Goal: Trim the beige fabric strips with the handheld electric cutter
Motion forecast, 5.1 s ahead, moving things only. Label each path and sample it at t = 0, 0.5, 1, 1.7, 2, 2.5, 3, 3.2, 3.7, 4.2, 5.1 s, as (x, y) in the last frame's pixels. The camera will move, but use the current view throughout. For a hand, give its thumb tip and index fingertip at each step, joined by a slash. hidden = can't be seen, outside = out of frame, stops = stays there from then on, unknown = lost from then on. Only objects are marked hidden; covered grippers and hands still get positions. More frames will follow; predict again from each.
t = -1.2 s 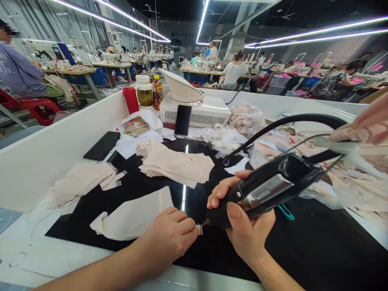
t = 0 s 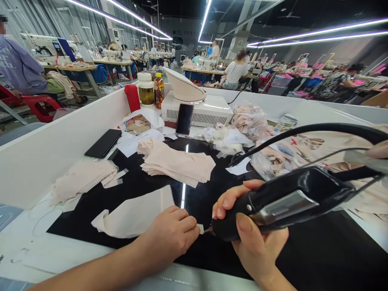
black handheld electric cutter: (282, 202) (288, 200) (296, 199) (290, 201) (286, 202) (295, 206) (294, 204) (293, 203) (271, 189) (259, 188) (279, 200)
left hand: (196, 229)/(197, 232) (190, 228)/(196, 230) (201, 231)/(204, 231) (200, 233)/(204, 234) (196, 232)/(200, 232) (187, 232)/(191, 231) stops
right hand: (238, 210)/(248, 189) (243, 212)/(253, 188) (248, 208)/(257, 186) (244, 213)/(254, 187) (239, 210)/(250, 188) (245, 213)/(255, 189) (248, 215)/(258, 189) (247, 214)/(257, 188) (230, 199)/(242, 178) (221, 195)/(233, 178) (234, 207)/(243, 183)

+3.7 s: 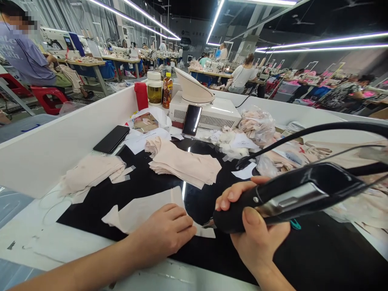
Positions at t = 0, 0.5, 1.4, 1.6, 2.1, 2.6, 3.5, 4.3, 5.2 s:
black handheld electric cutter: (287, 196) (274, 194) (296, 207) (289, 209) (304, 212) (299, 200) (259, 178) (252, 178) (255, 180)
beige fabric piece: (145, 209) (146, 210) (146, 208) (146, 209) (145, 208) (150, 205) (173, 233) (171, 236) (170, 237)
left hand: (192, 230)/(195, 231) (193, 230)/(197, 231) (191, 230)/(196, 232) (192, 231)/(196, 231) (191, 230)/(197, 231) (189, 225)/(193, 222) (191, 231)/(199, 205) (187, 236)/(195, 209) (186, 236)/(193, 210)
right hand: (244, 203)/(255, 183) (234, 198)/(246, 182) (248, 210)/(256, 187) (242, 215)/(252, 191) (256, 220)/(266, 194) (253, 202)/(266, 184) (230, 179)/(244, 169) (225, 179)/(240, 167) (227, 179)/(239, 169)

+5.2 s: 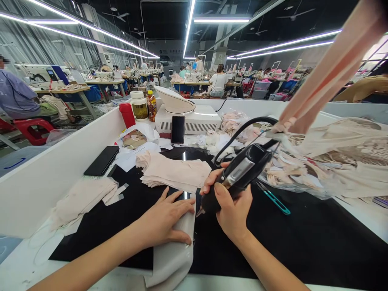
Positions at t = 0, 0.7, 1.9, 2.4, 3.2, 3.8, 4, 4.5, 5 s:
black handheld electric cutter: (235, 177) (234, 183) (233, 183) (227, 183) (233, 180) (239, 189) stops
left hand: (189, 247)/(192, 218) (189, 247)/(194, 215) (189, 247)/(196, 215) (192, 248)/(203, 207) (193, 244)/(190, 228) (191, 245)/(189, 226) (190, 245)/(189, 226) (187, 245)/(189, 225) (186, 245)/(189, 234)
right hand: (211, 181)/(221, 170) (212, 192)/(221, 175) (210, 192)/(219, 175) (202, 192)/(213, 175) (207, 188)/(219, 172) (213, 197)/(222, 178) (213, 198)/(222, 179) (210, 201)/(220, 181) (211, 201)/(220, 182)

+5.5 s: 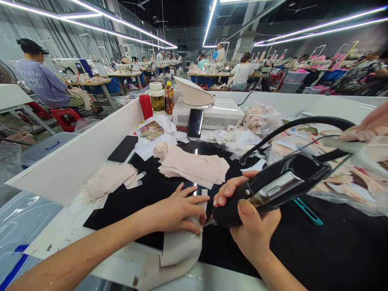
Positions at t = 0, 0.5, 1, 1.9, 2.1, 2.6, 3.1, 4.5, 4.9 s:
black handheld electric cutter: (272, 188) (272, 187) (267, 186) (284, 186) (293, 192) (291, 211) (251, 161) (246, 169) (257, 169)
beige fabric piece: (182, 244) (182, 244) (184, 245) (181, 234) (183, 232) (179, 236) stops
left hand: (199, 236)/(202, 225) (201, 234)/(201, 224) (201, 235)/(200, 222) (182, 224)/(190, 230) (182, 211)/(198, 210) (188, 209)/(197, 208) (190, 209)/(198, 208) (187, 216)/(198, 216) (188, 215)/(196, 214)
right hand: (238, 198)/(245, 177) (236, 193)/(245, 176) (232, 190)/(244, 177) (249, 192)/(256, 175) (254, 199)/(258, 180) (274, 224)/(268, 200) (227, 169)/(238, 155) (216, 175)/(226, 162) (227, 175)/(237, 161)

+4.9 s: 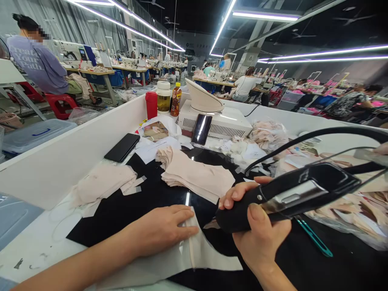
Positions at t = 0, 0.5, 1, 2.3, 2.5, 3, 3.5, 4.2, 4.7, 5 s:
black handheld electric cutter: (286, 196) (281, 202) (277, 205) (380, 273) (382, 275) (344, 243) (311, 226) (301, 215) (344, 202) (344, 202)
beige fabric piece: (175, 257) (177, 261) (175, 263) (154, 238) (154, 237) (153, 240) (152, 241) (152, 242) (161, 229) (175, 243)
left hand: (188, 230)/(196, 230) (197, 244)/(199, 241) (193, 245)/(200, 245) (210, 265)/(214, 257) (208, 267)/(214, 258) (209, 272)/(217, 259) (210, 266)/(214, 258) (212, 269)/(213, 256) (204, 237)/(199, 236) (204, 211)/(203, 214)
right hand: (248, 198)/(256, 181) (244, 203)/(253, 185) (240, 206)/(250, 189) (308, 264)/(315, 233) (307, 266)/(316, 236) (283, 244)/(290, 217) (261, 227)/(270, 207) (253, 214)/(264, 197) unknown

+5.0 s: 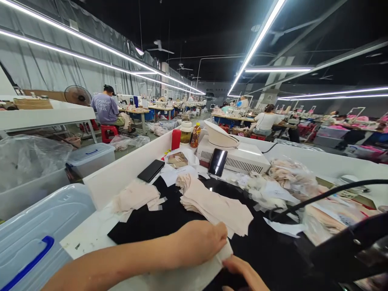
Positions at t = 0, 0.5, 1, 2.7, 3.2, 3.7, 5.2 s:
beige fabric piece: (188, 275) (216, 204) stops
beige fabric piece: (136, 195) (136, 195) (136, 195) (192, 269) outside (182, 285) (182, 247)
left hand: (220, 245)/(219, 249) (202, 172)/(204, 169) (171, 184)/(169, 179) (211, 234)/(194, 246) (228, 289)/outside (179, 257)/(184, 251) outside

